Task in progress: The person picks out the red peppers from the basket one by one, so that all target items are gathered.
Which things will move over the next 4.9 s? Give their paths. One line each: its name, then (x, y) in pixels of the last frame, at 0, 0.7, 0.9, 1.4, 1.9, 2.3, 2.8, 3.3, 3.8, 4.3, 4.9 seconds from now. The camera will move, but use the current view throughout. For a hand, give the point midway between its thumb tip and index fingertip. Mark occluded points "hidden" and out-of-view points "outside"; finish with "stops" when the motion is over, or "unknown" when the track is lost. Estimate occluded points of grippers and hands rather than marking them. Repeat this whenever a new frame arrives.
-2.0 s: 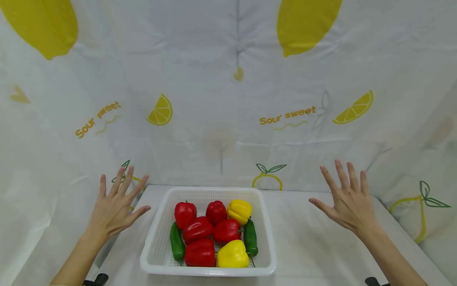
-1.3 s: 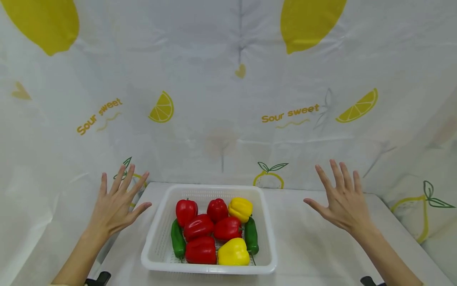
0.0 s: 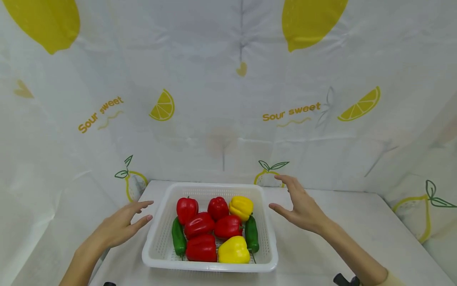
left hand: (157, 212) (161, 229) (160, 232) (158, 236) stops
right hand: (278, 193) (255, 195) (249, 195) (234, 205) (232, 221) (234, 226) (234, 226) (234, 224) (235, 224) (234, 225) (235, 219)

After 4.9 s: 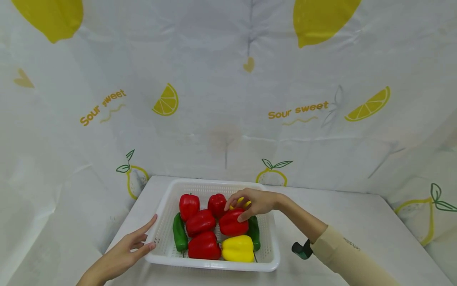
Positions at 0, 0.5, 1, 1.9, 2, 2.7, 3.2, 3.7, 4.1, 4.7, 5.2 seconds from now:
red bell pepper: (234, 222) (237, 222) (245, 213) (259, 205) (261, 205) (268, 204) (276, 199) (287, 195) (299, 191) (302, 197) (301, 200)
right hand: (237, 218) (241, 216) (249, 207) (263, 196) (264, 195) (271, 194) (276, 198) (287, 196) (300, 190) (304, 196) (303, 199)

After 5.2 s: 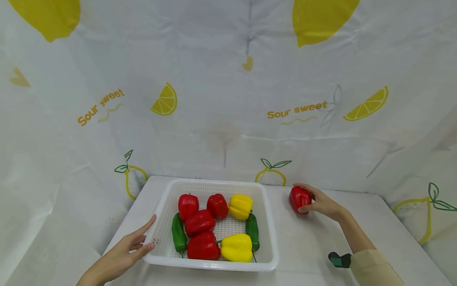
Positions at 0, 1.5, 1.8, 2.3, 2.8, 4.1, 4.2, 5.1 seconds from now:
right hand: (302, 199) (294, 184) (276, 184) (249, 186) (228, 192) (218, 207) stops

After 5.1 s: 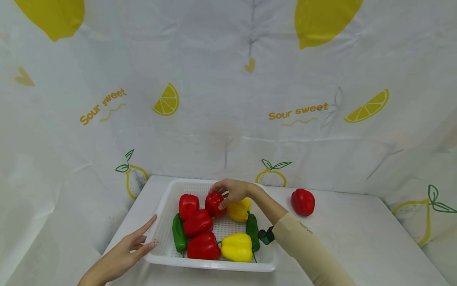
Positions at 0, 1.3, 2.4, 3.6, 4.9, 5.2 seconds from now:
red bell pepper: (216, 204) (236, 183) (254, 188) (263, 191) stops
right hand: (219, 204) (240, 179) (256, 181) (264, 188) (265, 188) (269, 187)

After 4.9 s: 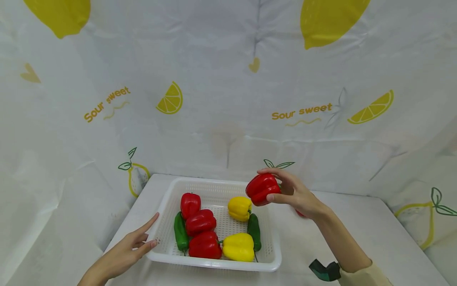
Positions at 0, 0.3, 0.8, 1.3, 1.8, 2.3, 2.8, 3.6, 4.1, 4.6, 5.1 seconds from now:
red bell pepper: (263, 189) (265, 190) (270, 188) (276, 190) (287, 189) (314, 186) (328, 194) (328, 203) (325, 204) stops
right hand: (268, 188) (272, 187) (276, 183) (280, 185) (289, 191) (317, 188) (330, 195) (331, 203) (327, 204) (329, 202) (328, 191)

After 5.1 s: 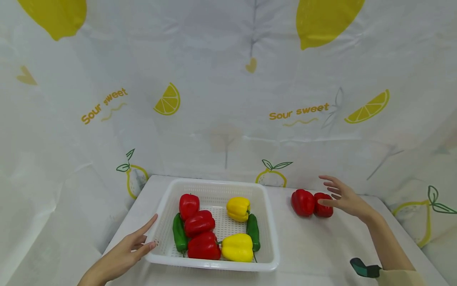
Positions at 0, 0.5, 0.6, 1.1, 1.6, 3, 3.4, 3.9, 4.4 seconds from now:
right hand: (326, 191) (310, 186) (307, 185) (287, 186) (266, 188) (209, 208) (206, 216) (206, 224) (205, 226)

